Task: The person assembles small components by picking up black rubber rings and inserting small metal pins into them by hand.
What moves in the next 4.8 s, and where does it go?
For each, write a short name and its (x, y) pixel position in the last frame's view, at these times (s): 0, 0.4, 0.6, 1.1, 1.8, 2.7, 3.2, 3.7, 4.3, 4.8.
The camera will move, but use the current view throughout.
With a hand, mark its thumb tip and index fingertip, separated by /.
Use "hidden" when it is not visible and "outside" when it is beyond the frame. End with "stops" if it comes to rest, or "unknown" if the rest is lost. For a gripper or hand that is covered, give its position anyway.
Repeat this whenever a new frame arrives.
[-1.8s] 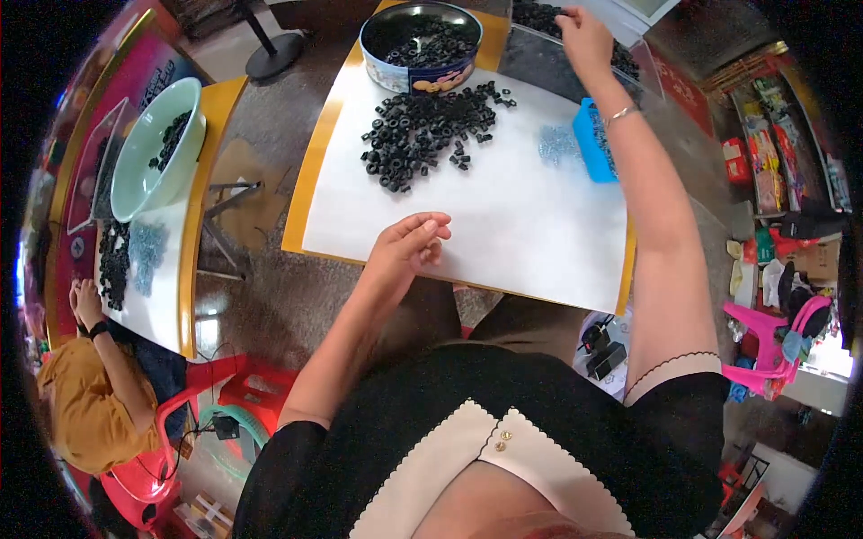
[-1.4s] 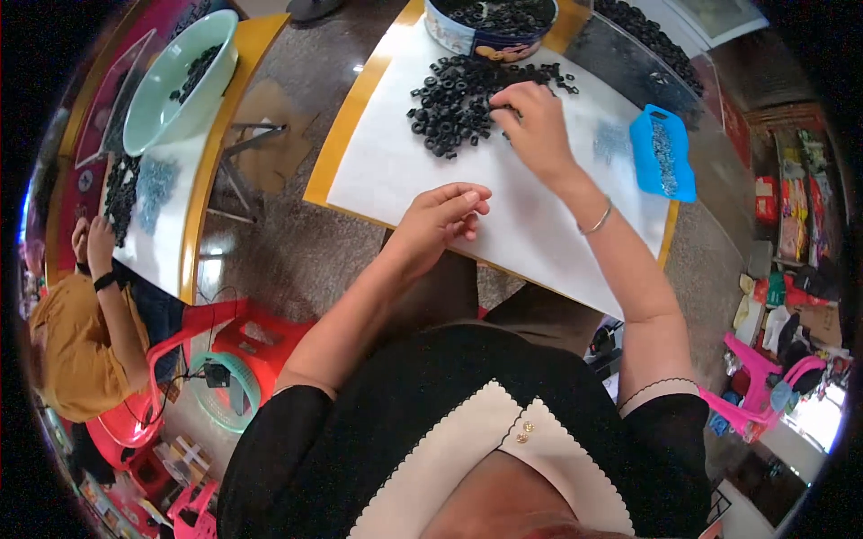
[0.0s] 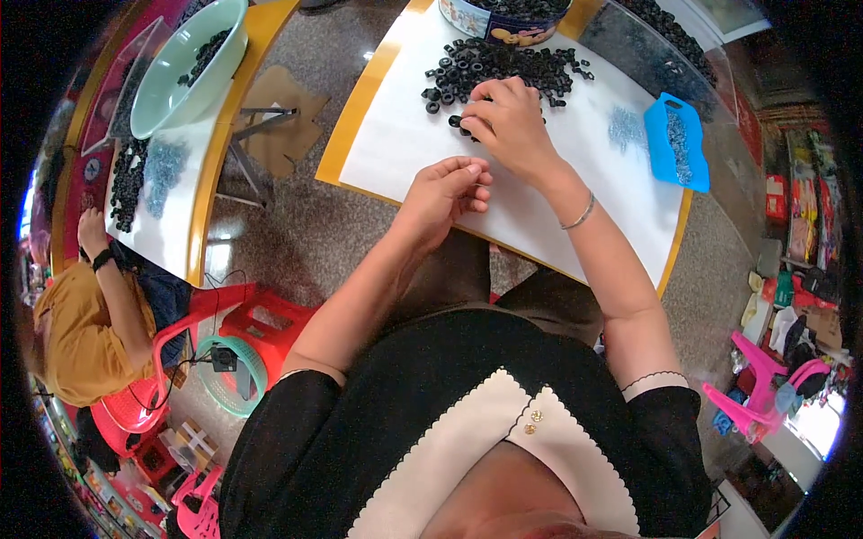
black rubber ring: hidden (466, 133) (472, 127) (482, 157) (432, 135) (486, 163) (492, 186) (490, 185) (512, 201) hidden
small tangled metal spring pins: hidden hidden hidden hidden hidden hidden hidden (614, 149) (551, 189) (519, 193)
left hand: (474, 165)/(486, 166) (470, 162)/(481, 164) (468, 161)/(480, 164) (465, 151)/(478, 155) (420, 131)/(433, 132) (471, 157)/(492, 157) (482, 179)/(493, 173) (480, 177)/(490, 173) (501, 191)/(512, 187) (513, 194)/(516, 192)
right hand: (471, 122)/(471, 115) (475, 134)/(477, 125) (478, 135)/(480, 123) (492, 167)/(490, 149) (487, 166)/(486, 153) (553, 190)/(548, 184) (600, 170)/(606, 158) (617, 153)/(622, 151) (557, 196)/(557, 189) (528, 201)/(524, 196)

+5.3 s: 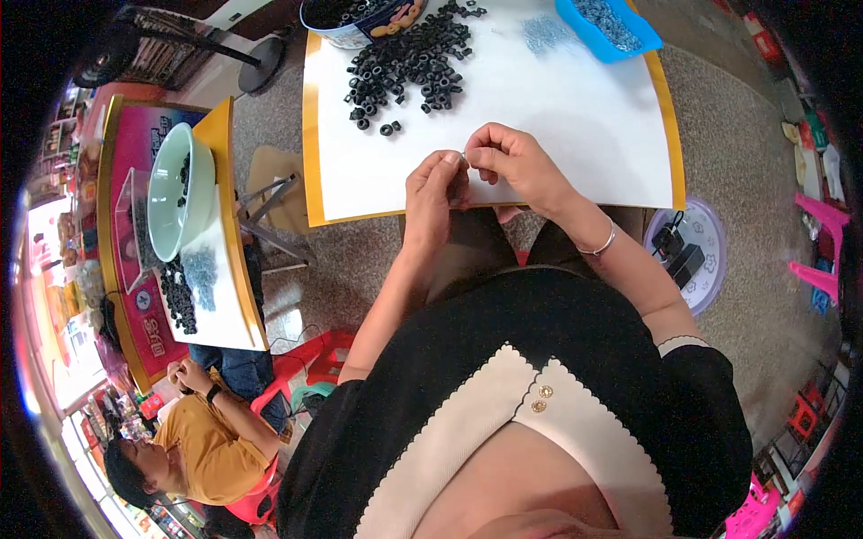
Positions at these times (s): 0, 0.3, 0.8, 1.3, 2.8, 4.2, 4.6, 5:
small tangled metal spring pins: (462, 155) (458, 159) (472, 137) (504, 121) (515, 114) (533, 122) stops
left hand: (451, 155)/(466, 165) (445, 155)/(458, 171) (445, 151)/(451, 152) (451, 145)/(442, 129) (510, 113)/(514, 114) (524, 117)/(530, 123) (519, 119)/(529, 129) (520, 124)/(525, 124)
right hand: (471, 155)/(469, 158) (468, 159)/(467, 160) (482, 137)/(483, 138) (512, 122)/(513, 123) (548, 106)/(548, 99) (539, 127)/(544, 125) stops

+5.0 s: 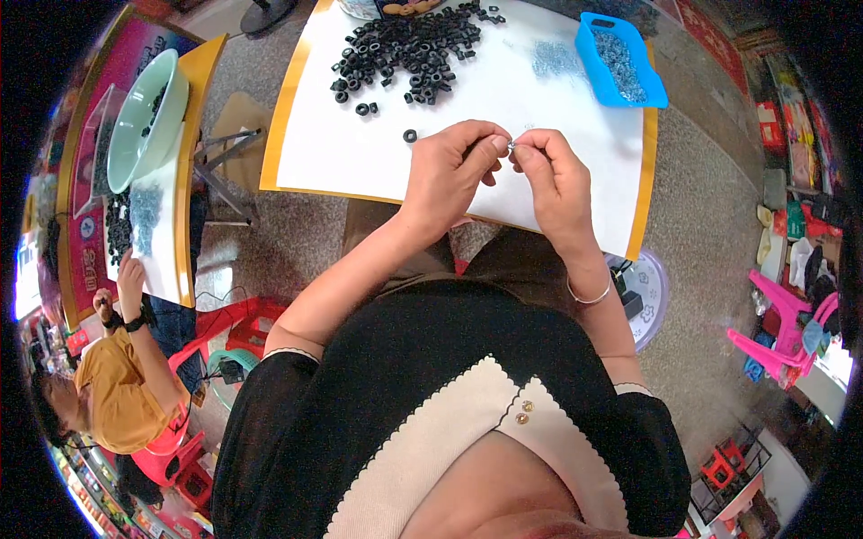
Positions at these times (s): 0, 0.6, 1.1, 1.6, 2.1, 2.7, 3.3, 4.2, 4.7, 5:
small tangled metal spring pins: (511, 147) (511, 146) (515, 146) (525, 140) (531, 138) (538, 139) (527, 134) hidden hidden hidden
left hand: (499, 140)/(505, 141) (501, 144)/(499, 137) (502, 137)/(509, 158) (521, 132)/(504, 141) (528, 130)/(525, 156) (529, 138)/(521, 135) (507, 131)/(498, 135) (492, 109)/(494, 100) (545, 109)/(557, 78) (506, 127)/(530, 108)
right hand: (523, 147)/(521, 148) (515, 150)/(520, 148) (521, 150)/(520, 147) (528, 147)/(527, 148) (538, 144)/(539, 139) (554, 129)/(543, 147) (535, 135)/(534, 130) (544, 146)/(543, 127) (550, 145)/(549, 135) (548, 143)/(546, 134)

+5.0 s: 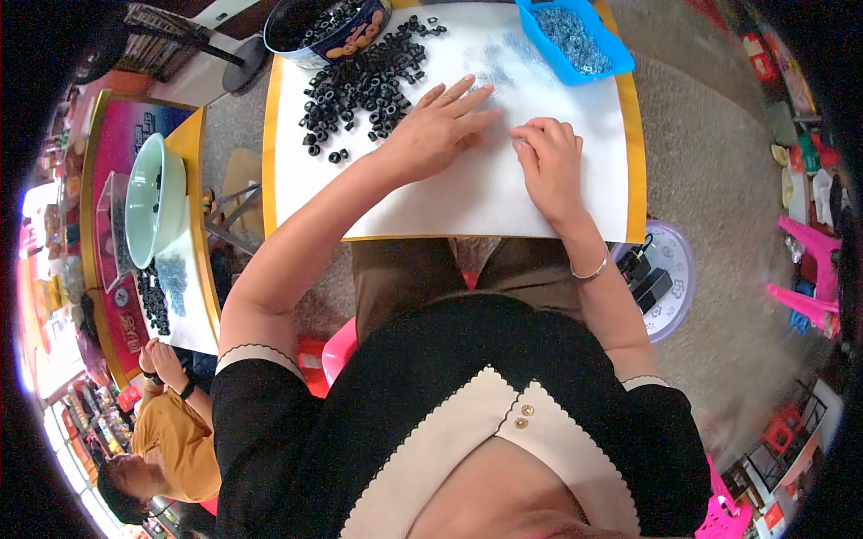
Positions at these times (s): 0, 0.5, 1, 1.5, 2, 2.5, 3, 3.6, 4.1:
small tangled metal spring pins: hidden hidden hidden hidden (482, 84) (484, 107) (475, 126) (464, 130) (469, 126)
left hand: (476, 137)/(494, 112) (453, 113)/(455, 107) (470, 103)/(477, 95) (469, 94)/(470, 87) (474, 84)/(475, 82) (472, 97)/(487, 102) (466, 122)/(477, 127) (452, 128)/(462, 136) (457, 130)/(465, 126)
right hand: (522, 142)/(517, 133) (525, 140)/(522, 135) (547, 129)/(550, 114) (537, 132)/(538, 127) (540, 131)/(539, 126) (528, 128)/(527, 117) (484, 127)/(478, 121) (468, 131)/(473, 131) (478, 121)/(479, 126)

